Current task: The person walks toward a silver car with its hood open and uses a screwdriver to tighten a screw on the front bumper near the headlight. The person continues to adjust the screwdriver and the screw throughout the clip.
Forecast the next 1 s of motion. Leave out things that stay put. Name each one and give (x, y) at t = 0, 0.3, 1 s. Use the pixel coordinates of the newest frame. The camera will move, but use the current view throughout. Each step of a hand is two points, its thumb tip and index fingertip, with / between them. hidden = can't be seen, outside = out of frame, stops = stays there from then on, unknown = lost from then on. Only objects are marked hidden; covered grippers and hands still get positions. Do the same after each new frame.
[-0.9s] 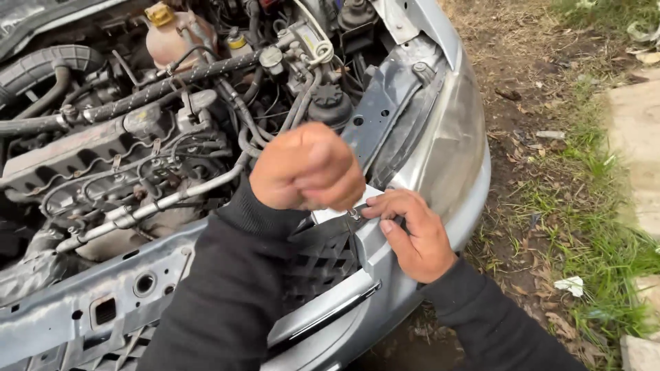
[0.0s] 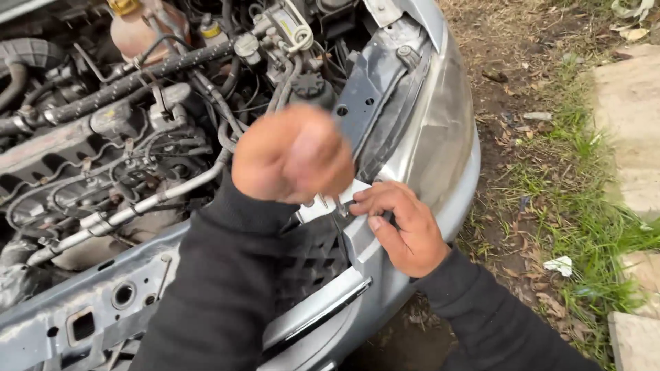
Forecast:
screwdriver with dark handle: (335, 200) (317, 164) (334, 193)
left hand: (293, 115)/(284, 166) (282, 112)/(312, 130) (304, 105)/(286, 154)

